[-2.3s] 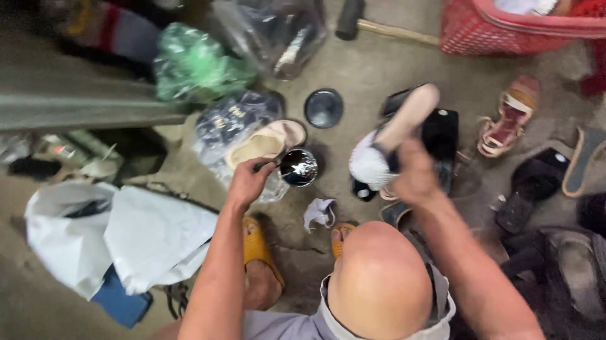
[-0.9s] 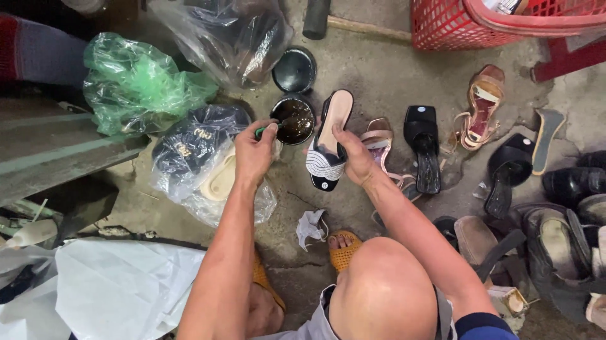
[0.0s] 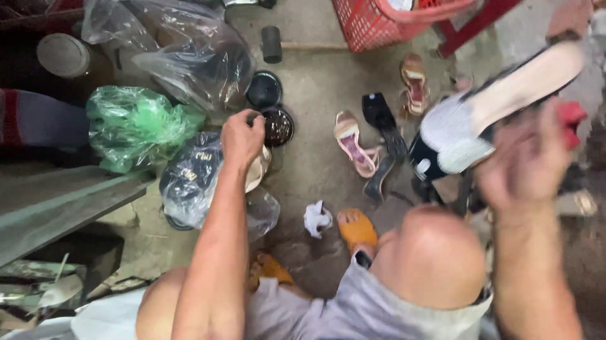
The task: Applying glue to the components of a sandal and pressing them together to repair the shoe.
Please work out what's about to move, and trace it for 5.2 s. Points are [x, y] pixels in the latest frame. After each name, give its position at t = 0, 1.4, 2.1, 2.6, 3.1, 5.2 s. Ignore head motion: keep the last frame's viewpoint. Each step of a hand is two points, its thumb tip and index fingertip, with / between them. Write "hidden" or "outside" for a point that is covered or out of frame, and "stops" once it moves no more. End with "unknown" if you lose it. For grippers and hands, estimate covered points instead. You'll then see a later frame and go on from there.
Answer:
black sandal with clear heel and rhinestone strap: [492, 111] [345, 34] [352, 146] [398, 167] [399, 154] [367, 139]
green-handled blade tool: [256, 119] [234, 142] [268, 231] [360, 281] [383, 205] [326, 180]
left hand: [257, 117]/[259, 115] [217, 144]/[225, 144] [257, 245]/[241, 229] [360, 239]/[353, 226] [409, 214]/[394, 202] [342, 193]/[333, 193]
right hand: [542, 102]/[499, 70] [336, 72]/[334, 18] [348, 165]/[316, 116] [390, 156]/[356, 119] [395, 126]/[346, 107] [353, 128]/[334, 112]

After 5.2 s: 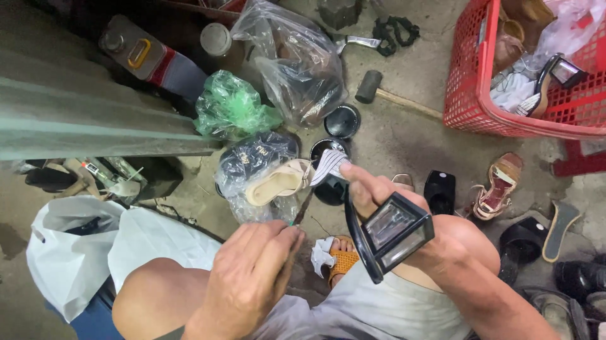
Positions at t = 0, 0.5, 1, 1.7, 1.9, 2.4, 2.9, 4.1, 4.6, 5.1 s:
black sandal with clear heel and rhinestone strap: [365, 210] [370, 191] [356, 174] [376, 162] [392, 140] [375, 136] [371, 138] [325, 177] [431, 127] [424, 115]
green-handled blade tool: [296, 222] [279, 261] [287, 237] [266, 207] [257, 205] [313, 198] [339, 209] [297, 235] [319, 163] [321, 160]
left hand: [303, 239]/[294, 235] [299, 253]/[294, 250] [299, 234]/[297, 232] [266, 213]/[267, 208] [258, 208]/[256, 200] [317, 208]/[312, 194] [345, 228]/[341, 210] [299, 242]/[304, 226] [318, 165]/[318, 164] [322, 163]/[322, 158]
right hand: [360, 194]/[347, 172] [351, 196]/[352, 166] [348, 206]/[354, 188] [363, 195]/[359, 180] [386, 155]/[361, 148] [358, 150]/[353, 130] [346, 157]/[347, 123] [370, 176]/[318, 155] [418, 150]/[414, 105] [412, 145]/[414, 98]

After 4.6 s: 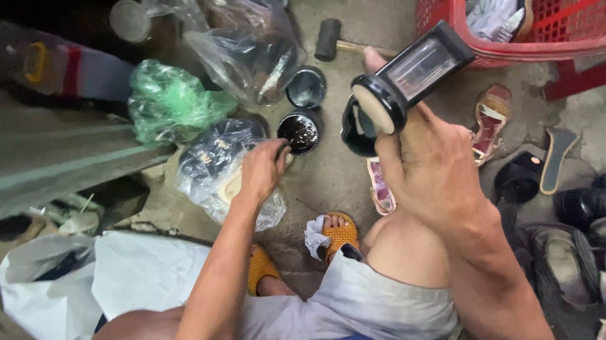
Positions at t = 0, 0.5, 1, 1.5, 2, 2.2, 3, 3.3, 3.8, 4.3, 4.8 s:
black sandal with clear heel and rhinestone strap: [393, 94] [384, 77] [369, 89] [360, 109] [357, 119] [321, 134] [272, 166] [270, 160] [276, 153] [298, 141] [309, 122]
green-handled blade tool: [286, 146] [290, 140] [294, 141] [297, 141] [238, 190] [246, 215] [284, 232] [294, 228] [311, 215] [282, 204] [266, 202]
left hand: [285, 150]/[286, 148] [291, 144]/[290, 138] [298, 146]/[297, 141] [299, 152]/[298, 147] [224, 193]/[229, 190] [231, 225]/[236, 216] [279, 248]/[281, 233] [284, 246]/[289, 225] [291, 240]/[307, 217] [282, 222]/[290, 209] [267, 212]/[272, 196]
right hand: [383, 126]/[366, 71] [377, 116]/[367, 57] [368, 122]/[373, 122] [363, 152]/[369, 143] [368, 149]/[376, 144] [354, 163]/[352, 155] [326, 177]/[315, 173] [333, 175]/[311, 169] [340, 173]/[292, 158] [356, 168]/[314, 152] [352, 161]/[346, 151]

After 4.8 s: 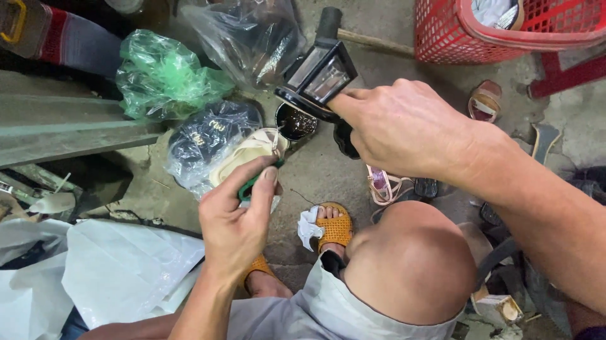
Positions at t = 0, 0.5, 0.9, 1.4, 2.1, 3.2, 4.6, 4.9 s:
black sandal with clear heel and rhinestone strap: [320, 87] [313, 98] [312, 105] [309, 101] [349, 100] [376, 118] [351, 165] [373, 152]
green-handled blade tool: [275, 165] [285, 168] [288, 165] [279, 173] [317, 182] [327, 227] [305, 219] [247, 251]
left hand: [276, 176]/[281, 161] [282, 177]/[289, 166] [281, 165]/[293, 161] [266, 174]/[277, 174] [303, 202]/[319, 178] [333, 253]/[333, 232] [324, 246]/[320, 236] [235, 286]/[264, 282]
right hand: [362, 128]/[357, 119] [359, 142]/[351, 131] [363, 140]/[336, 123] [358, 127]/[332, 117] [346, 115]/[317, 76] [350, 129]/[337, 94] [363, 139]/[327, 158] [412, 117]/[350, 121]

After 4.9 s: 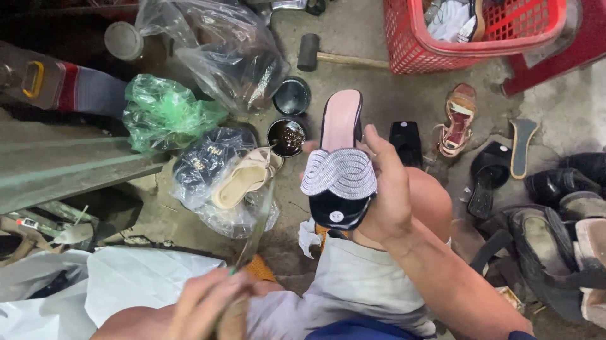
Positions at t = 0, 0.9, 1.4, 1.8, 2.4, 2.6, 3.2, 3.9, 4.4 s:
black sandal with clear heel and rhinestone strap: [339, 162] [378, 161] [350, 196] [295, 238] [293, 241] [293, 240] [272, 235] [276, 235] [296, 202]
green-handled blade tool: [241, 260] [243, 278] [243, 289] [226, 331] [246, 274] [218, 289] [233, 281] [257, 262] [204, 315]
right hand: [368, 130]/[317, 138] [385, 199]/[335, 141] [360, 225]/[337, 162] [322, 246]/[284, 247] [316, 240]/[280, 240] [325, 239]/[275, 248] [305, 232]/[263, 247] [309, 218]/[267, 234] [339, 209]/[279, 211]

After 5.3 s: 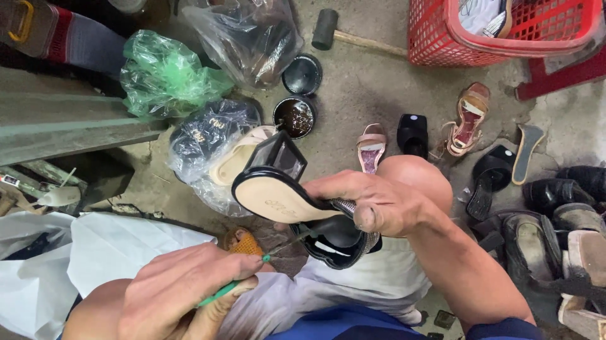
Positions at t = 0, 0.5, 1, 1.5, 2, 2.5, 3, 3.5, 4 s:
black sandal with clear heel and rhinestone strap: [303, 201] [306, 213] [297, 208] [277, 215] [281, 202] [275, 191] [270, 191] [277, 189] [276, 185]
green-handled blade tool: [262, 261] [209, 257] [245, 287] [217, 293] [248, 249] [229, 280] [231, 250] [231, 237] [234, 234]
left hand: [241, 283]/[251, 265] [196, 271]/[202, 260] [225, 303]/[232, 288] [208, 301]/[206, 309] [233, 270]/[236, 256] [222, 294]/[222, 289] [221, 269]/[227, 256] [228, 250]/[228, 237] [233, 245]/[227, 237]
right hand: [368, 215]/[285, 216] [366, 174]/[280, 215] [364, 184]/[276, 214] [329, 248]/[275, 222] [341, 227]/[280, 202] [325, 216]/[268, 198] [302, 228]/[261, 189] [301, 227]/[268, 179] [298, 225]/[268, 178]

